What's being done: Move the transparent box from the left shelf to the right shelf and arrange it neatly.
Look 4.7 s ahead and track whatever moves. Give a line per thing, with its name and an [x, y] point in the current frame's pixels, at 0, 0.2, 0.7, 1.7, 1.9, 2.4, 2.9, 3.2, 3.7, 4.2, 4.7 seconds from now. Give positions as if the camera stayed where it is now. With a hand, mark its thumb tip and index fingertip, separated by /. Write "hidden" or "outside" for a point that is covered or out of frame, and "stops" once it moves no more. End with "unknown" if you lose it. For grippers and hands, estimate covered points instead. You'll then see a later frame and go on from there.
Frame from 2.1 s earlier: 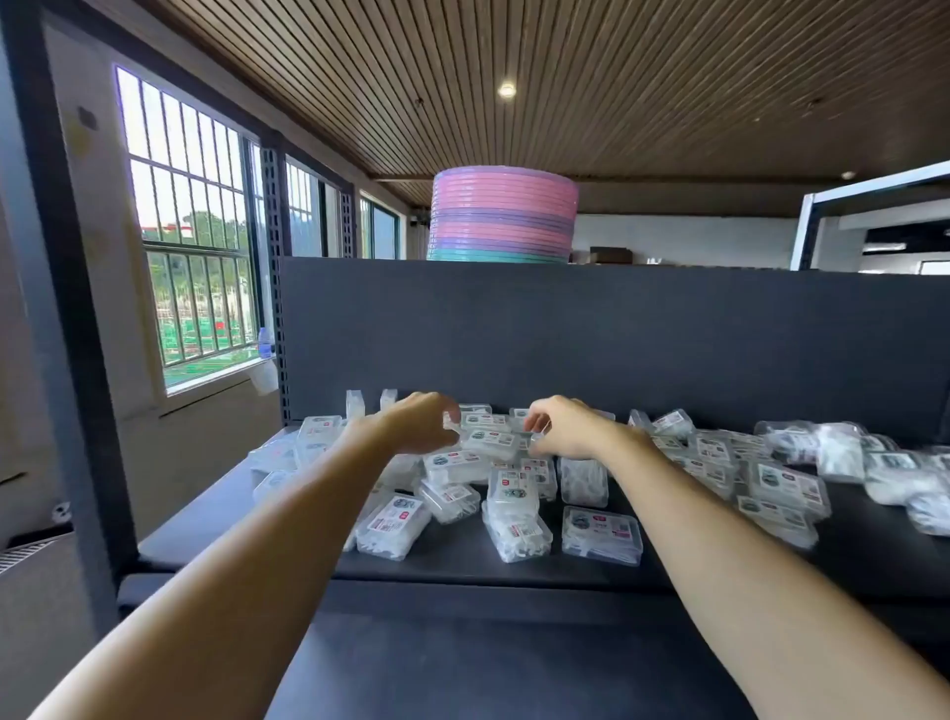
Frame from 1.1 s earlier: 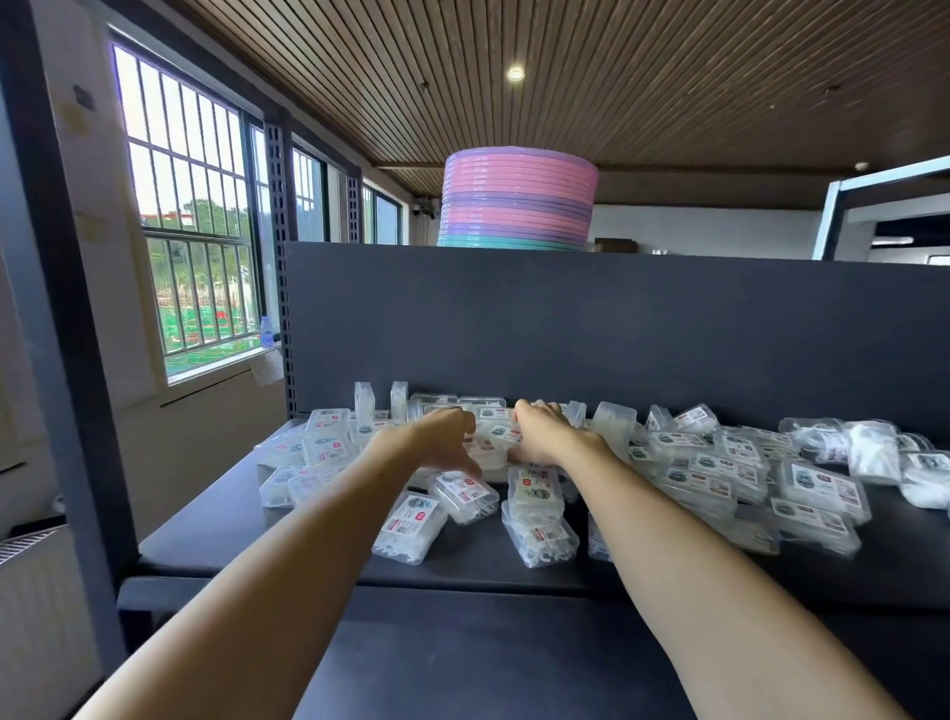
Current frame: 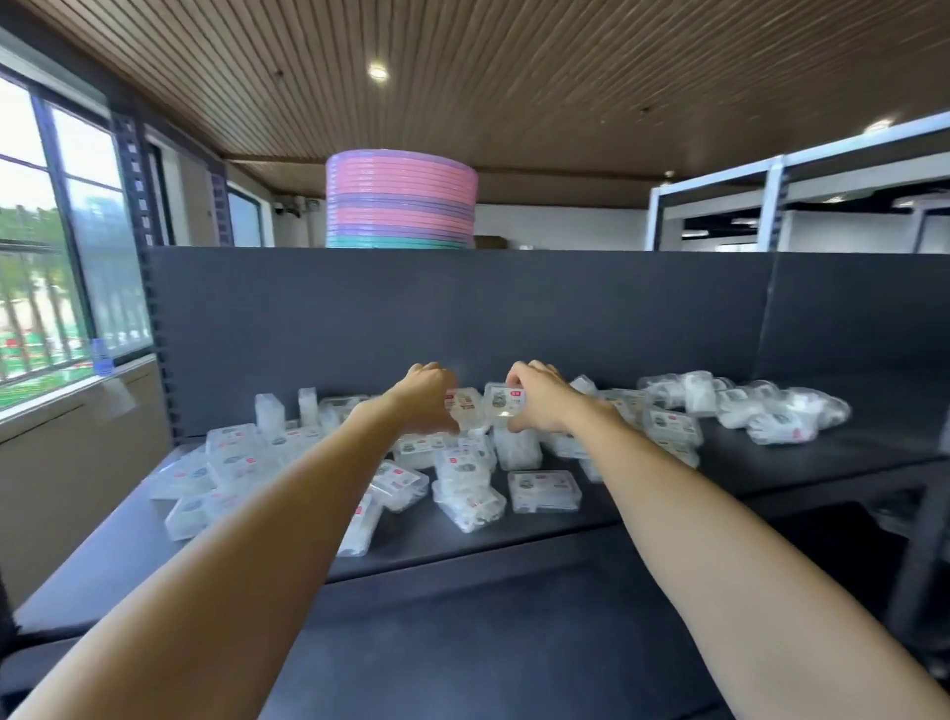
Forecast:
transparent plastic box with label: [463, 408] [538, 405] [781, 435] outside outside outside outside outside outside outside outside
transparent plastic box with label: [506, 401] [578, 408] [843, 451] outside outside outside outside outside outside outside outside
left hand: [461, 428]/[453, 390] [526, 427]/[524, 388] [745, 452]/[739, 411] outside outside outside outside outside outside outside outside
right hand: [506, 429]/[507, 390] [581, 435]/[579, 395] [855, 483]/[846, 430] outside outside outside outside outside outside outside outside

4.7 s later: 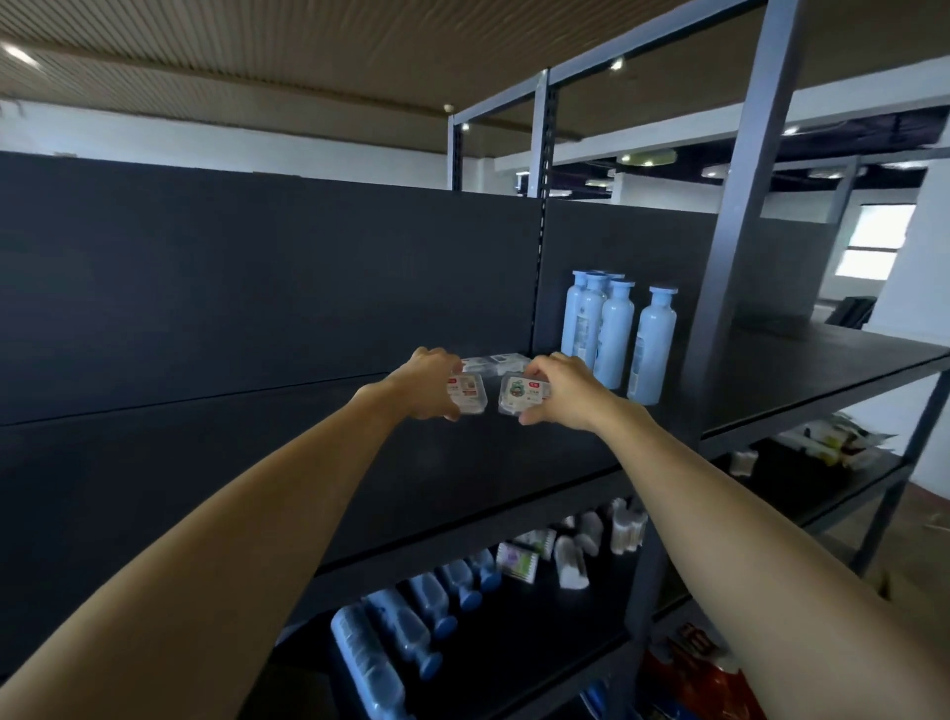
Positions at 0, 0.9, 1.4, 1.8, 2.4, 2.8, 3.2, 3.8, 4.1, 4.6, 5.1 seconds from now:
transparent plastic box with label: [466, 392] [523, 382] [511, 374] [515, 373] [520, 373] [514, 377] [514, 377] hidden hidden hidden hidden
transparent plastic box with label: [522, 393] [522, 381] [513, 375] [514, 376] [516, 376] [531, 374] [531, 374] hidden hidden hidden hidden
left hand: [460, 414]/[457, 371] [503, 397]/[489, 380] [492, 385]/[480, 372] [489, 384]/[482, 369] [497, 384]/[486, 368] [442, 371]/[429, 349] [322, 420]/[315, 414] unknown
right hand: [519, 419]/[525, 372] [531, 387]/[522, 368] [530, 376]/[516, 362] [532, 379]/[515, 360] [534, 378]/[517, 360] [485, 364]/[471, 353] [385, 416]/[363, 392] outside unknown

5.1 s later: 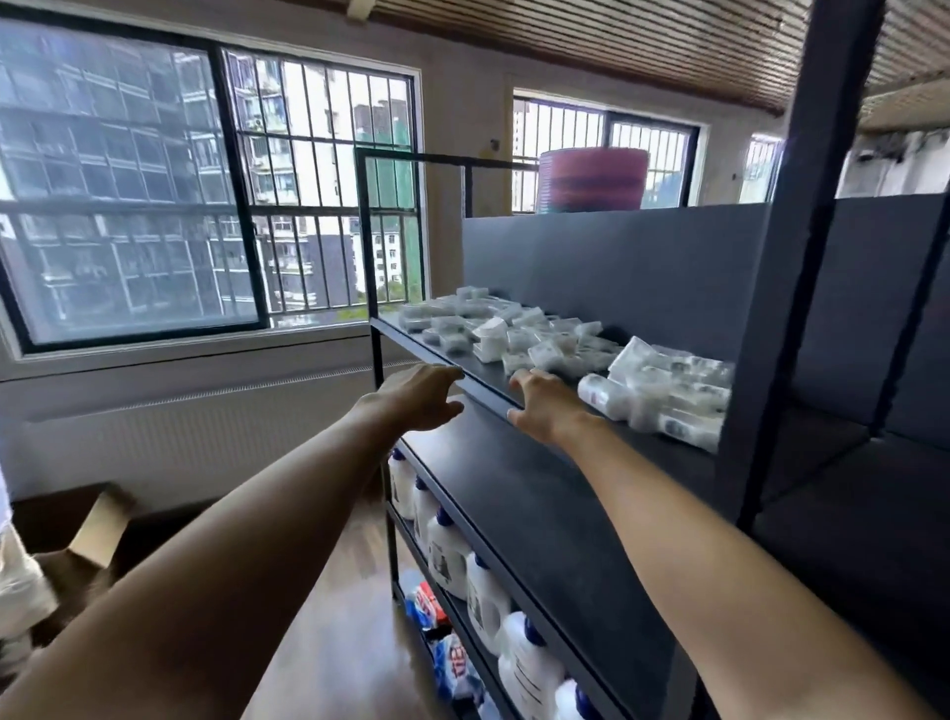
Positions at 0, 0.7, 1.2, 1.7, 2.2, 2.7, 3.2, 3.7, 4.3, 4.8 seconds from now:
transparent plastic box with label: hidden hidden hidden [457, 323] [463, 309] [488, 302] [522, 308] [559, 351] [693, 527] outside
transparent plastic box with label: hidden hidden hidden [479, 316] [488, 303] [504, 295] [530, 306] [557, 368] [768, 613] outside
left hand: [462, 403]/[463, 367] [424, 343]/[433, 326] [434, 329]/[441, 315] [456, 331]/[461, 317] [458, 326]/[465, 300] [478, 313]/[491, 288] [511, 327]/[529, 296] [541, 368]/[574, 337] [650, 554]/[719, 509] outside
right hand: [509, 408]/[514, 384] [455, 343]/[462, 330] [463, 327]/[467, 317] [476, 335]/[478, 320] [480, 309]/[489, 300] [500, 299]/[502, 292] [529, 310]/[530, 300] [557, 368]/[564, 352] [767, 614]/[791, 564] outside

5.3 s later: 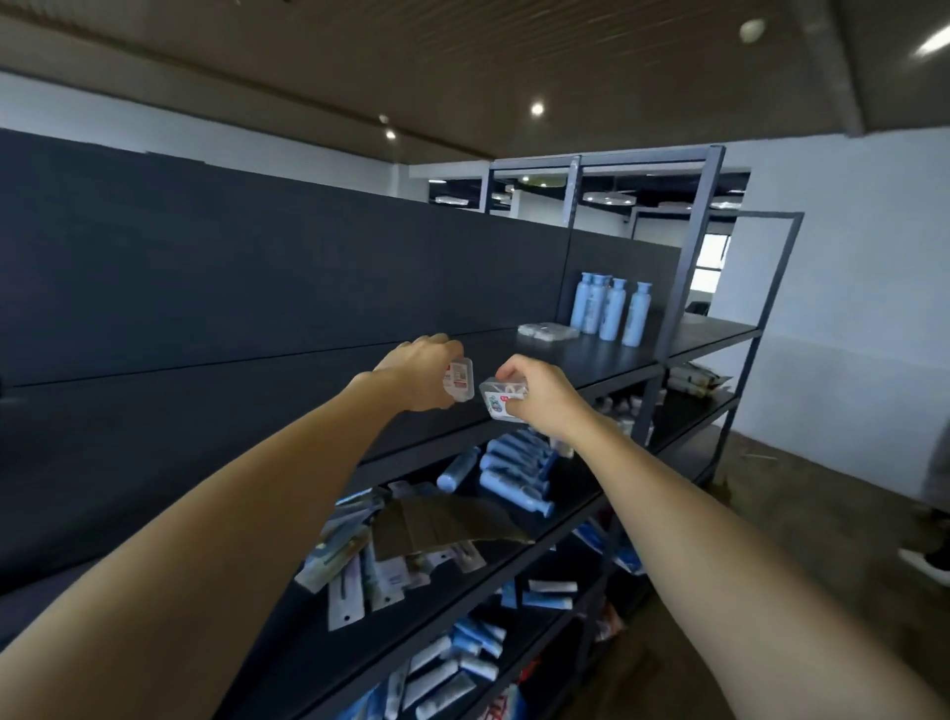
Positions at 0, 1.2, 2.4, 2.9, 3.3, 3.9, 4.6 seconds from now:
transparent plastic box with label: [459, 380] [560, 337] [568, 343] [581, 338] stops
transparent plastic box with label: [503, 399] [598, 340] [613, 334] [618, 329] [618, 327] [626, 325] [644, 329]
left hand: [452, 397]/[456, 363] [565, 344]/[555, 325] [570, 344]/[566, 338] [580, 339]/[575, 334] [575, 340]/[573, 335] [575, 332]/[565, 327] [509, 371]/[491, 359]
right hand: [510, 404]/[500, 380] [591, 344]/[584, 333] [591, 347]/[582, 338] [593, 339]/[581, 333] [588, 337]/[577, 331] [593, 336]/[580, 334] [527, 374]/[503, 358]

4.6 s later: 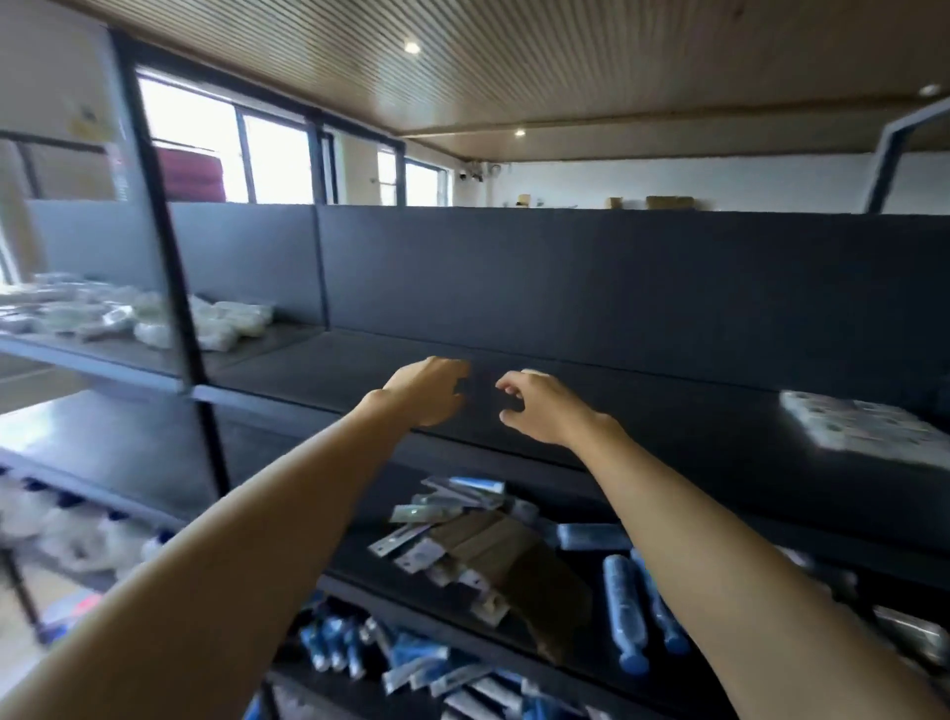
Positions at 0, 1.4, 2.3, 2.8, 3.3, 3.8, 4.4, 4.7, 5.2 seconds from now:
transparent plastic box with label: hidden hidden [85, 331] [85, 331] [85, 331] [88, 329] [111, 303] [119, 287] [138, 284]
transparent plastic box with label: hidden hidden [113, 321] [113, 321] [109, 319] [130, 315] [158, 303] [166, 294] [179, 288]
left hand: [461, 394]/[465, 378] [27, 409]/[33, 382] [28, 350]/[33, 335] [26, 330]/[43, 320] [46, 330]/[74, 315] [72, 340]/[102, 321] [105, 315]/[116, 295] [119, 299]/[125, 272] [139, 297]/[146, 270]
right hand: [505, 412]/[500, 385] [69, 405]/[74, 378] [81, 346]/[83, 330] [78, 334]/[83, 325] [88, 328]/[105, 309] [107, 318]/[127, 296] [148, 308]/[148, 292] [159, 300]/[156, 279] [162, 299]/[168, 276]

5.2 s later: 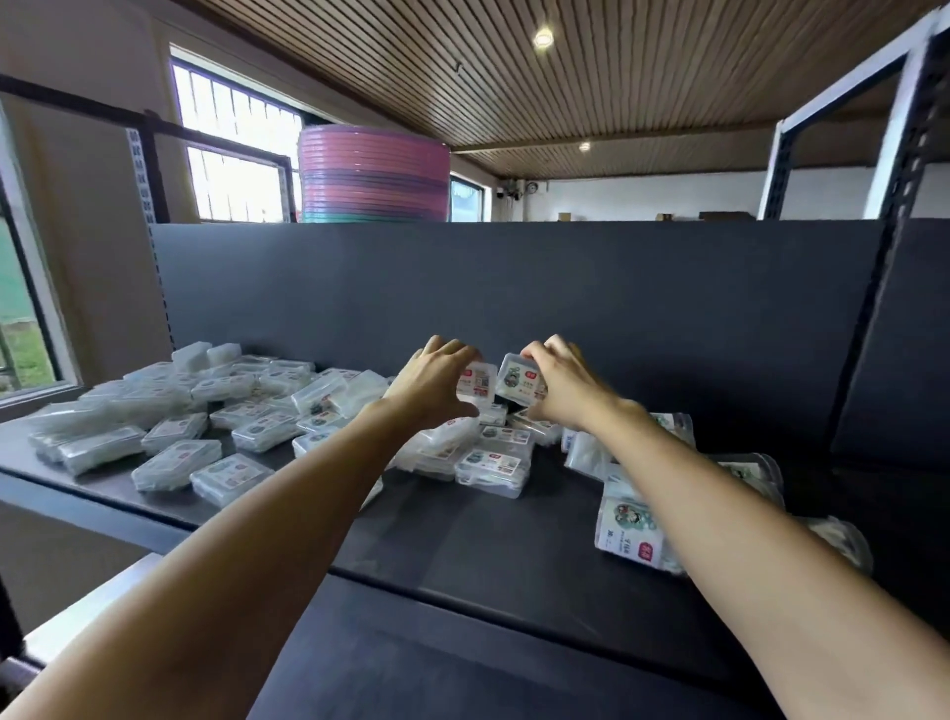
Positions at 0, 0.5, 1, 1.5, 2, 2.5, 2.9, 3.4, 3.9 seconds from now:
transparent plastic box with label: [473, 383] [526, 385] [631, 442] [845, 539] outside hidden hidden hidden hidden
transparent plastic box with label: [520, 380] [583, 397] [711, 464] outside outside hidden hidden hidden hidden
left hand: [482, 410]/[481, 353] [529, 414]/[532, 353] [630, 478]/[641, 410] [846, 599]/[854, 489] outside unknown
right hand: [524, 412]/[524, 363] [581, 437]/[582, 381] [706, 514]/[715, 439] outside outside unknown

